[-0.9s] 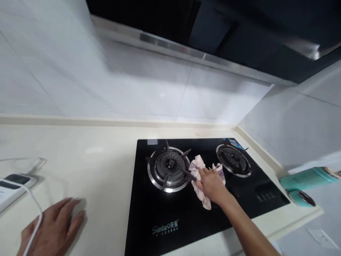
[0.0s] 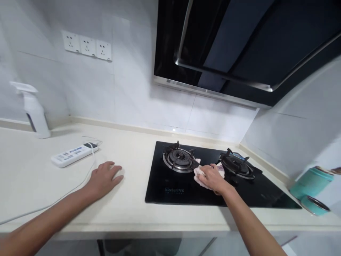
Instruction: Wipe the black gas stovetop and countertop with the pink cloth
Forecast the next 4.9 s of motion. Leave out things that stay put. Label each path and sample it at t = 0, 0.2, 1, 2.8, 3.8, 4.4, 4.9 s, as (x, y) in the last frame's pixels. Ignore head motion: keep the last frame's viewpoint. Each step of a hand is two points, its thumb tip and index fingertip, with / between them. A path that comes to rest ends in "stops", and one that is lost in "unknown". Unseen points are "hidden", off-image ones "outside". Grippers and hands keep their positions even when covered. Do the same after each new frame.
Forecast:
pink cloth: (207, 175) (206, 173) (182, 196) outside (157, 217) (169, 237) (215, 236)
left hand: (120, 175)/(120, 170) (118, 195)/(121, 187) (119, 199)/(119, 188) (117, 194)/(119, 191) unknown
right hand: (199, 174)/(199, 176) (198, 177)/(198, 179) (184, 211)/(181, 204) outside/(332, 233) (154, 225)/(162, 213) (181, 232)/(176, 219) (235, 231)/(236, 218)

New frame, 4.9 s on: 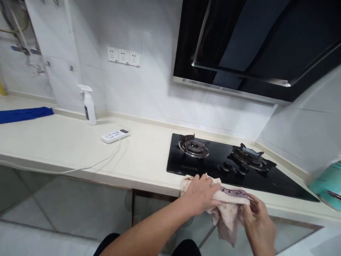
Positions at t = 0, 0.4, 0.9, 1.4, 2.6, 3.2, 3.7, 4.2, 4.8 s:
pink cloth: (221, 203) (195, 195) (119, 178) (136, 181) (204, 203) (233, 255) outside outside outside
left hand: (222, 207)/(219, 187) (177, 198)/(182, 182) (99, 179)/(108, 163) (111, 179)/(123, 166) (207, 188)/(206, 188) (219, 234)/(227, 241) outside/(216, 235) unknown
right hand: (239, 200)/(242, 194) (201, 204)/(199, 188) (124, 197)/(127, 173) (146, 193)/(145, 180) (196, 229)/(183, 222) (255, 243)/(243, 237) (292, 237)/(280, 238) (304, 242)/(282, 234) (329, 234)/(323, 245)

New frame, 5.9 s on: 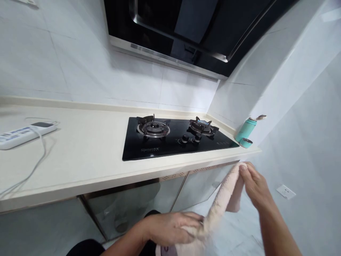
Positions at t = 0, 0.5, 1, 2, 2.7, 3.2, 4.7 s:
pink cloth: (214, 215) (194, 217) (204, 218) (180, 164) (164, 169) (187, 162) (174, 170)
left hand: (200, 244)/(211, 240) (192, 216)/(195, 196) (200, 227)/(199, 199) (160, 151)/(159, 140) (126, 154)/(125, 151) (127, 160)/(125, 154) (130, 159)/(129, 152)

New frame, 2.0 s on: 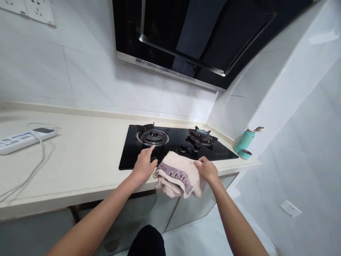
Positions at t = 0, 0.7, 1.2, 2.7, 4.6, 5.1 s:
pink cloth: (178, 175) (161, 180) (186, 173) (172, 181) hidden (135, 197)
left hand: (158, 160)/(159, 149) (125, 163)/(124, 160) (124, 169)/(123, 163) (128, 168)/(127, 161) stops
right hand: (197, 160)/(199, 164) (140, 209)/(143, 181) (178, 186)/(180, 177) (184, 173)/(196, 174) unknown

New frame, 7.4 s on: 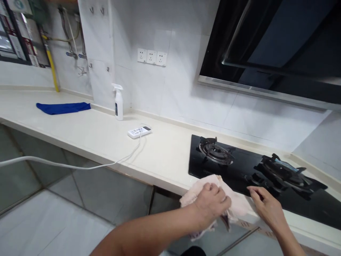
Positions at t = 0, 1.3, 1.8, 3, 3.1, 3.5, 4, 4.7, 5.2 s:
pink cloth: (214, 202) (166, 187) (170, 188) (167, 195) (158, 192) (159, 184) (158, 183) (157, 187) (157, 171)
white remote control: (140, 132) (140, 132) (140, 132) (140, 132) (140, 132) (139, 131) (115, 129) (92, 131) (94, 128)
left hand: (221, 210)/(226, 198) (166, 187)/(177, 176) (187, 192)/(188, 181) (175, 198)/(181, 178) (163, 180)/(167, 165) (139, 137)/(136, 129) (123, 134)/(118, 129) (107, 132)/(102, 132) (134, 159)/(135, 151)
right hand: (251, 192)/(247, 191) (256, 190)/(248, 192) (256, 191)/(250, 194) (170, 199)/(177, 178) (161, 194)/(169, 173) (155, 185)/(163, 170) (156, 186)/(163, 170) (160, 183)/(162, 172) (176, 144)/(177, 148)

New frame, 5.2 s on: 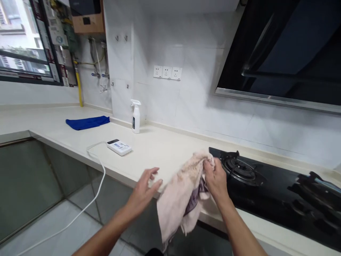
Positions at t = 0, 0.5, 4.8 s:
pink cloth: (184, 193) (165, 184) (131, 180)
left hand: (159, 178)/(158, 168) (148, 165)/(150, 164) (122, 184)/(131, 168)
right hand: (203, 162)/(203, 166) (188, 186)/(187, 180) unknown

